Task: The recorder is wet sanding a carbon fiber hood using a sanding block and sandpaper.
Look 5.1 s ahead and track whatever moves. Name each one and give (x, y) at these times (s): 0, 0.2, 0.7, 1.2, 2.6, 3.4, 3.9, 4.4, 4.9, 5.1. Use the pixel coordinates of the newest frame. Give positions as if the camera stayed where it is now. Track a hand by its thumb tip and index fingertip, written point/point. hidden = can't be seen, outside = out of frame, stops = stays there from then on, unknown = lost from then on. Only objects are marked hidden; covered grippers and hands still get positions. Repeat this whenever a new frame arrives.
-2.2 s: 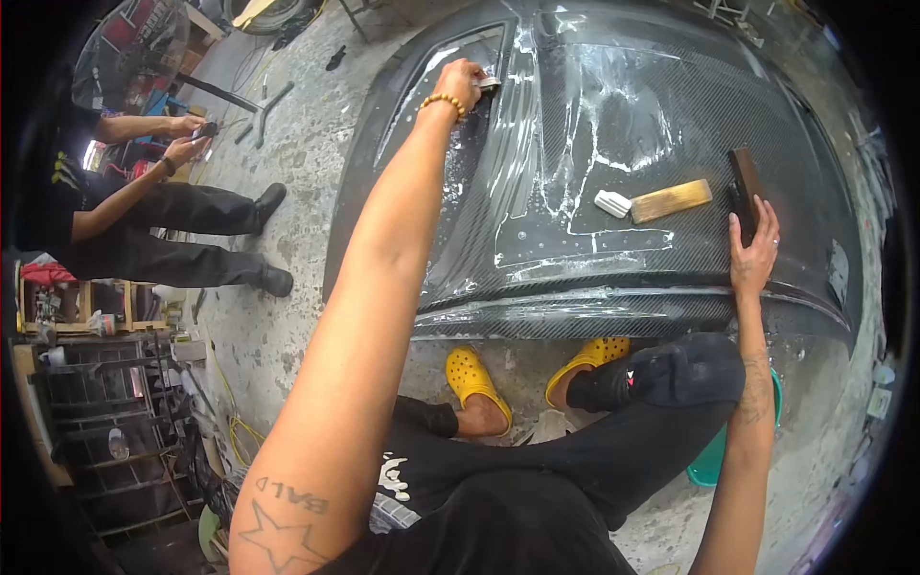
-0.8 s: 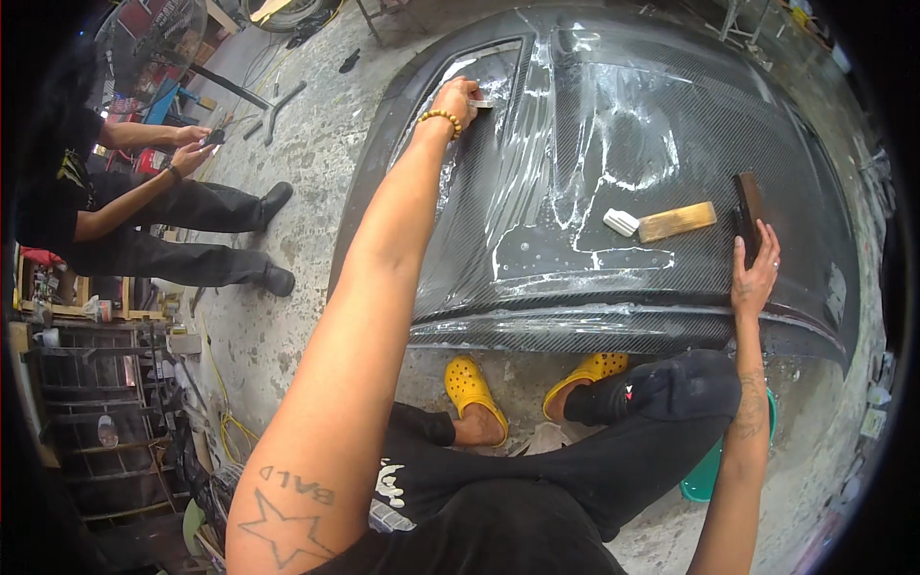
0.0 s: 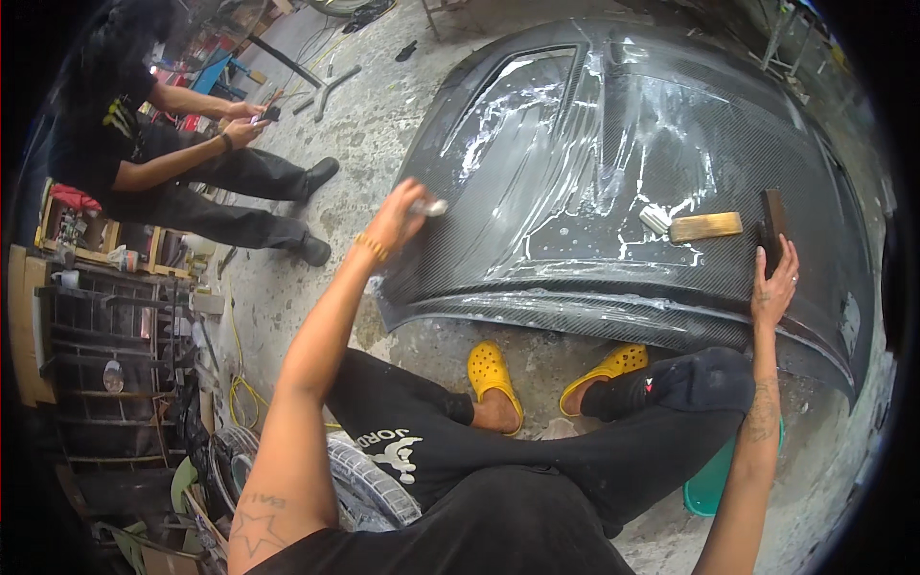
small white sanding block: (431, 208) (478, 117) (418, 224) (436, 224) (649, 345) (695, 410) (679, 492) stops
yellow wooden sanding block: (704, 226) (704, 226) (704, 226) (704, 226) (651, 174) (678, 137) (496, 212) (515, 209) (496, 224) (518, 228)
long dark brown sanding block: (775, 224) (775, 224) (775, 224) (775, 224) (775, 224) (775, 224) (775, 224) (739, 188) (688, 209) (646, 213)
left hand: (419, 217)/(428, 201) (466, 120)/(476, 110) (415, 229)/(416, 221) (425, 240)/(438, 218) (599, 188)/(612, 159) (651, 142)/(659, 116) (485, 228)/(496, 204) (517, 226)/(525, 201) (562, 251)/(565, 219) (536, 244)/(539, 217)
right hand: (764, 250)/(784, 235) (754, 250)/(775, 233) (760, 237)/(778, 219) (787, 236)/(785, 215) (637, 343)/(662, 343) (682, 411)/(703, 402) (782, 278)/(793, 270) (735, 203)/(757, 199) (725, 229)/(746, 220) (709, 215)/(730, 203)

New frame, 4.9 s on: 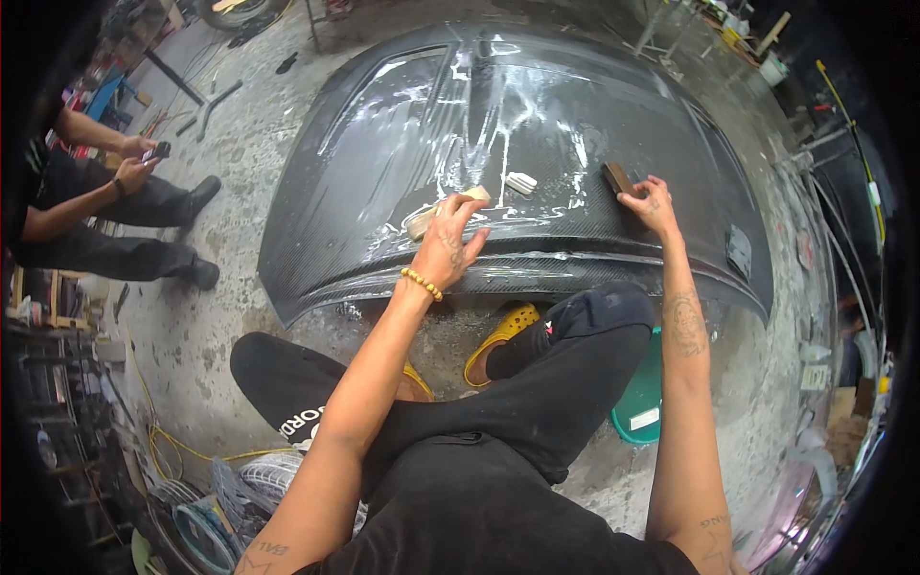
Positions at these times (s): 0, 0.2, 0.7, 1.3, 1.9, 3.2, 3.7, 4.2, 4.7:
yellow wooden sanding block: (447, 211) (457, 211) (421, 229) (402, 267) (412, 276) (458, 307) (431, 255) (362, 208) (348, 208)
long dark brown sanding block: (622, 185) (610, 187) (527, 202) (595, 188) (586, 184) stops
black sandpaper sheet: (630, 189) (630, 189) (630, 189) (632, 191) (634, 192) (448, 275) (409, 258) (343, 200) (338, 197)
white soap bar: (520, 183) (520, 183) (520, 183) (520, 183) (520, 183) (520, 183) (520, 183) (474, 178) (401, 178)
left hand: (490, 232)/(491, 203) (453, 230)/(455, 205) (410, 232)/(413, 211) (393, 275)/(393, 254) (393, 267)/(407, 258) (432, 264)/(451, 260) (401, 243)/(424, 239) (353, 213)/(354, 197) (338, 212)/(339, 197)
right hand: (620, 198)/(636, 188) (609, 188)/(624, 176) (522, 196)/(548, 187) (604, 175)/(626, 173) (628, 202)/(649, 192) (473, 269)/(477, 262) (458, 237)/(475, 202) (471, 182)/(479, 172) (522, 188)/(536, 169)

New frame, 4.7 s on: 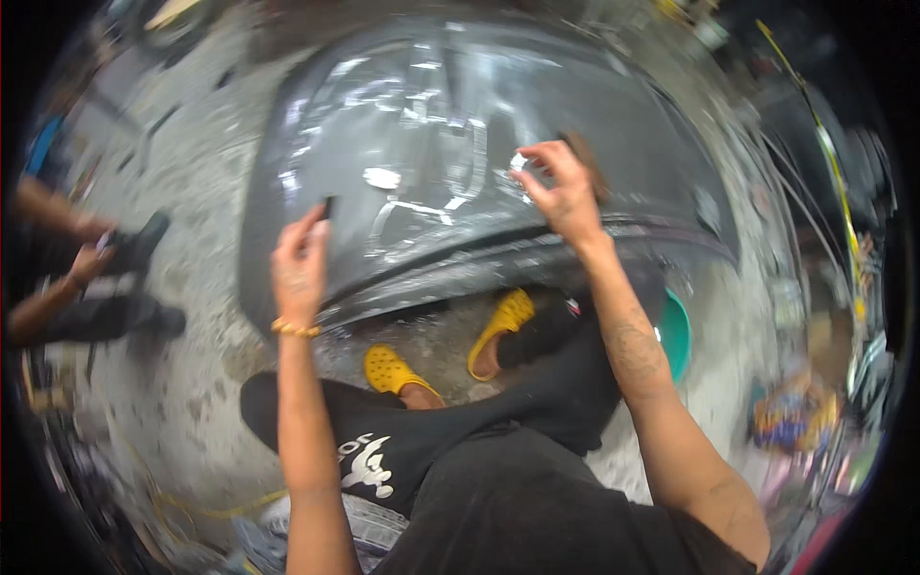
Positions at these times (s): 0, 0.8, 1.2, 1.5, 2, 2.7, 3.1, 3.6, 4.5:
yellow wooden sanding block: (323, 218) (331, 237) (328, 231) (325, 237) (330, 229) (322, 224) (290, 239) (280, 238) (330, 236)
black sandpaper sheet: (326, 210) (334, 227) (330, 220) (326, 229) (331, 221) (324, 215) (291, 231) (281, 225) (330, 229)
white soap bar: (381, 177) (381, 177) (381, 177) (373, 162) (361, 140) (430, 110) (369, 155) (317, 174) (352, 156)
left hand: (320, 226)/(317, 209) (330, 240)/(323, 228) (327, 237)/(324, 221) (324, 245)/(320, 228) (330, 240)/(327, 220) (318, 230)/(314, 215) (286, 244)/(283, 231) (275, 232)/(277, 221) (331, 250)/(327, 232)
right hand: (514, 173)/(525, 152) (673, 294)/(669, 288) (572, 121)/(549, 127) (369, 202)/(354, 176) (359, 149)/(351, 132) (420, 123)/(424, 103) (362, 174)/(355, 156) (315, 199)/(300, 181) (346, 164)/(341, 146)

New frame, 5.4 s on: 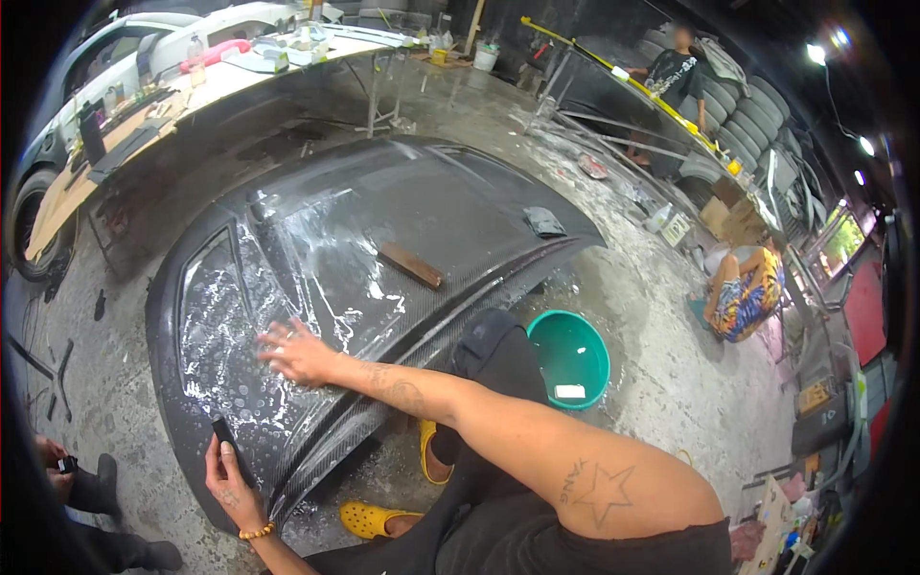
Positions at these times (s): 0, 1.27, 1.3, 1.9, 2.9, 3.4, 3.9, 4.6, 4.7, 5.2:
yellow wooden sanding block: (229, 446) (243, 434) (243, 431) (276, 399) (277, 397) (246, 369) (218, 294) (223, 300) (265, 345) (215, 283)
black sandpaper sheet: (224, 436) (241, 427) (242, 424) (266, 392) hidden hidden (227, 286) (225, 281) stops
white soap bar: (273, 349) (288, 358) (290, 350) (376, 295) (388, 288) stops
left hand: (221, 447)/(217, 436) (243, 437)/(235, 424) (243, 438)/(235, 425) (282, 408)/(260, 387) (292, 406)/(283, 383) (261, 361)/(256, 340) (230, 295)/(228, 285) (230, 299)/(225, 287) (275, 357)/(273, 329) (220, 279)/(218, 273)
right hand: (274, 365)/(261, 353) (297, 347)/(291, 341) (294, 354)/(288, 350) (380, 302)/(368, 293) (477, 318)/(464, 271) (475, 312)/(465, 268) (475, 309)/(469, 265) (480, 306)/(474, 264) (494, 303)/(488, 261) (478, 307)/(473, 265)

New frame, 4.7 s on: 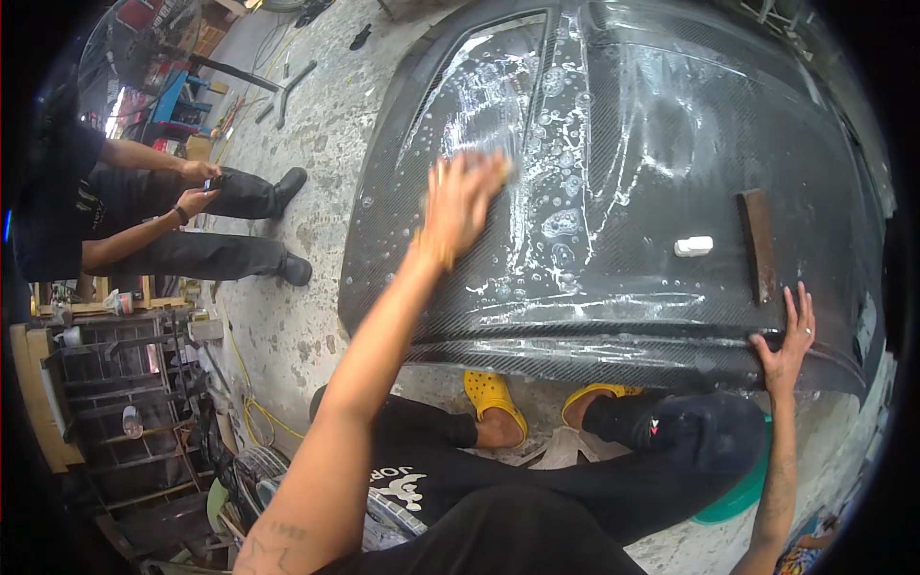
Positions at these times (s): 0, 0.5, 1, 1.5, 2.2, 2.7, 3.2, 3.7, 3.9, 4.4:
yellow wooden sanding block: (486, 171) (458, 64) (471, 54) (489, 175) (436, 87) (465, 136) (504, 248) (504, 271) (482, 129) (471, 89)
black sandpaper sheet: (473, 66) (474, 61) (487, 54) (472, 64) (450, 80) hidden hidden hidden (499, 129) (487, 89)
left hand: (491, 190)/(507, 158) (466, 63)/(467, 54) (480, 55)/(481, 43) (493, 189)/(514, 165) (442, 87)/(446, 71) (471, 145)/(481, 125) (506, 256)/(522, 231) (509, 280)/(528, 257) (489, 135)/(495, 116) (479, 91)/(482, 76)
right hand: (755, 334)/(791, 289) (741, 324)/(777, 275) (748, 328)/(788, 278) unknown

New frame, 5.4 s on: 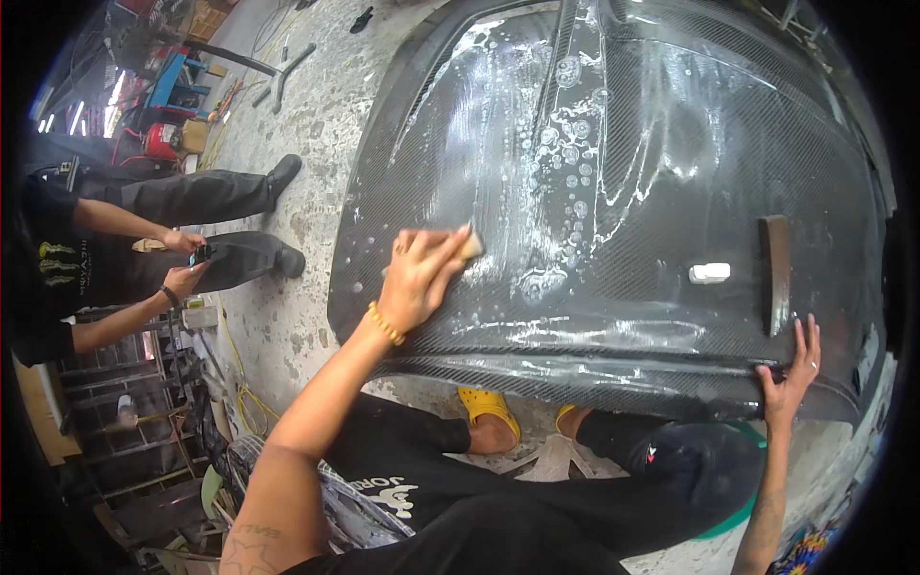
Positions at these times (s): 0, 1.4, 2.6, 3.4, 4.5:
yellow wooden sanding block: (457, 247) (433, 62) (451, 82) (496, 302) (676, 252)
left hand: (452, 261)/(469, 230) (445, 58)/(442, 58) (465, 87)/(466, 69) (504, 312)/(520, 283) (635, 261)/(649, 230)
right hand: (760, 364)/(802, 321) (757, 360)/(799, 313) (752, 342)/(789, 299) (763, 355)/(800, 318) (750, 433)/(736, 414)

